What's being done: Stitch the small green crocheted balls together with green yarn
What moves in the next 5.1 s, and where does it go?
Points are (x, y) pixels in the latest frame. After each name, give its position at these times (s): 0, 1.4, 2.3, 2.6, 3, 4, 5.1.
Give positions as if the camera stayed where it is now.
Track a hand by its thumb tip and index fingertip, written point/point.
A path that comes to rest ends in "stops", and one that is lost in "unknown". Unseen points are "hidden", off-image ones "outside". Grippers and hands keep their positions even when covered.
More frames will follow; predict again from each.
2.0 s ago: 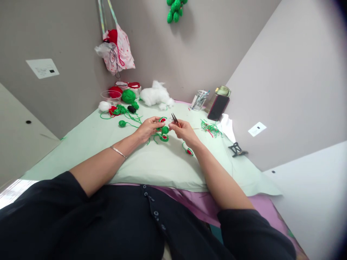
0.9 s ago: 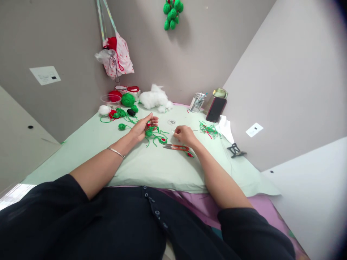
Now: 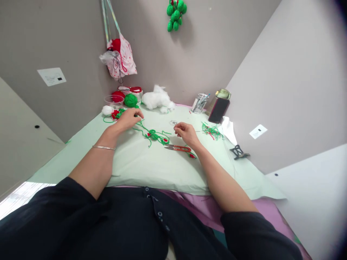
left hand: (140, 120)/(142, 119) (163, 131)/(160, 128) (165, 123)/(168, 125) (168, 130)/(174, 124) (167, 128)/(172, 120) (168, 130)/(174, 124) (167, 130)/(173, 124)
right hand: (174, 129)/(174, 130) (175, 124)/(176, 128) (175, 122)/(175, 124) (174, 122)/(176, 122) (171, 126)/(170, 129) stops

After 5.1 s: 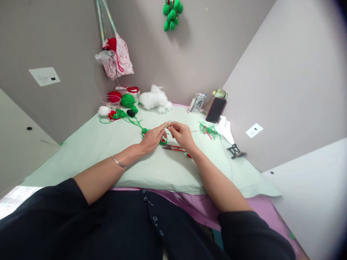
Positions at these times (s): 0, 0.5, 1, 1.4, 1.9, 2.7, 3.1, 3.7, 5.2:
small green crocheted ball: (144, 131) (143, 131) (144, 131) (143, 131) (147, 133) (153, 137) (175, 139) (181, 143) hidden
yarn needle: (167, 125) (166, 126) (169, 126) (168, 125) (165, 127) (172, 122) (186, 115) (189, 114) (165, 129)
left hand: (164, 131)/(170, 124) (164, 130)/(169, 124) (163, 131)/(169, 125) (162, 131)/(169, 128) (165, 127)/(163, 127) (157, 124)/(153, 124) (158, 123)/(156, 123) (157, 137)/(161, 135) (165, 126)/(161, 127)
right hand: (168, 128)/(167, 129) (168, 128)/(167, 130) (168, 129)/(168, 131) (168, 128)/(168, 130) (167, 130)/(166, 131) (174, 123)/(175, 124) (190, 116)/(192, 117) (189, 113)/(190, 117) (166, 131)/(166, 132)

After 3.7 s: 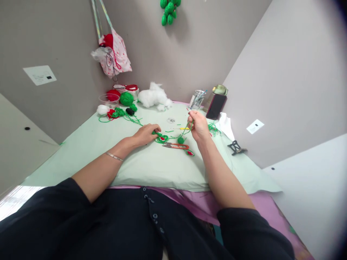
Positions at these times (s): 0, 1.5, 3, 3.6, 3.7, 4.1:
yarn needle: (188, 111) (164, 127) stops
left hand: (157, 135)/(161, 133) (164, 123)/(161, 125) (168, 128)/(164, 130) stops
right hand: (188, 110)/(190, 114) (165, 129)/(165, 129) (172, 120)/(169, 118) (169, 124)/(170, 124) stops

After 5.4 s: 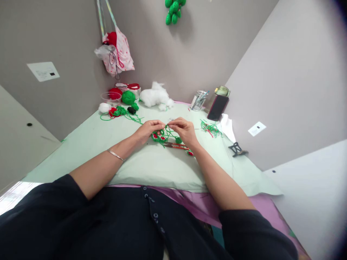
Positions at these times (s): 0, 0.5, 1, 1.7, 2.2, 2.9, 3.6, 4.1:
small green crocheted ball: (178, 141) (178, 140) (175, 140) (171, 139) (175, 139) (167, 143) (163, 129) (164, 127)
yarn needle: (167, 125) (167, 124) (168, 124) hidden hidden (189, 111) (188, 110) (171, 123)
left hand: (168, 126)/(165, 128) (168, 125)/(164, 128) (168, 125)/(164, 126) (167, 124)/(165, 125) (170, 129)/(167, 132) (171, 137)/(167, 139) (168, 124)/(168, 127) (166, 124)/(167, 125)
right hand: (169, 125)/(168, 126) (169, 124)/(167, 125) (170, 122)/(168, 127) (167, 124)/(166, 131) (167, 126)/(165, 127) (186, 110)/(187, 115) (187, 115)/(188, 112) (174, 123)/(174, 124)

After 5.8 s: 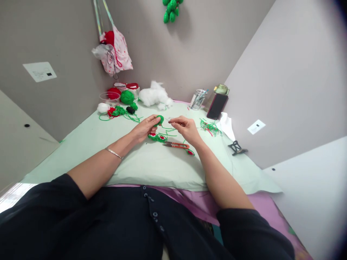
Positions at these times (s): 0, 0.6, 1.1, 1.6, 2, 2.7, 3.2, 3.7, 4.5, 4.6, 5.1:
small green crocheted ball: (160, 119) (160, 119) (161, 120) (161, 120) (161, 120) (164, 121) (164, 123) (164, 123) (164, 127) stops
left hand: (163, 118)/(160, 121) (163, 118)/(161, 122) (163, 118)/(162, 123) (162, 119)/(164, 117) (161, 118)/(164, 119) (163, 121)/(167, 117) (163, 124)/(166, 120) (164, 124)/(167, 120) (167, 127)/(166, 125) (168, 129)/(166, 127) (168, 125)/(164, 129)

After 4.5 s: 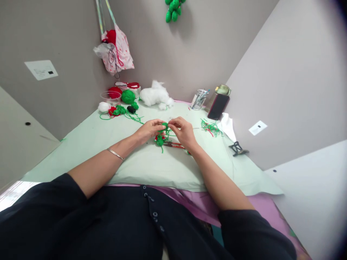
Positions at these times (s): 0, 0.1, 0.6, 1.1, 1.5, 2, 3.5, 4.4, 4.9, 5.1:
yarn needle: hidden hidden (168, 124) (168, 123) (168, 124) (177, 118) (166, 125) (167, 124) hidden hidden
left hand: (168, 127)/(167, 125) (169, 129)/(167, 126) (169, 125)/(165, 129) (170, 125)/(167, 128) (169, 126)/(167, 129) (169, 127)/(169, 134) (163, 119)/(166, 121) (163, 121)/(165, 118) (164, 123)/(166, 120) (165, 124)/(166, 121)
right hand: (168, 125)/(169, 126) (168, 125)/(169, 127) (169, 124)/(170, 126) (169, 122)/(170, 125) (169, 122)/(170, 124) (178, 112)/(182, 119) (169, 127)/(167, 129) stops

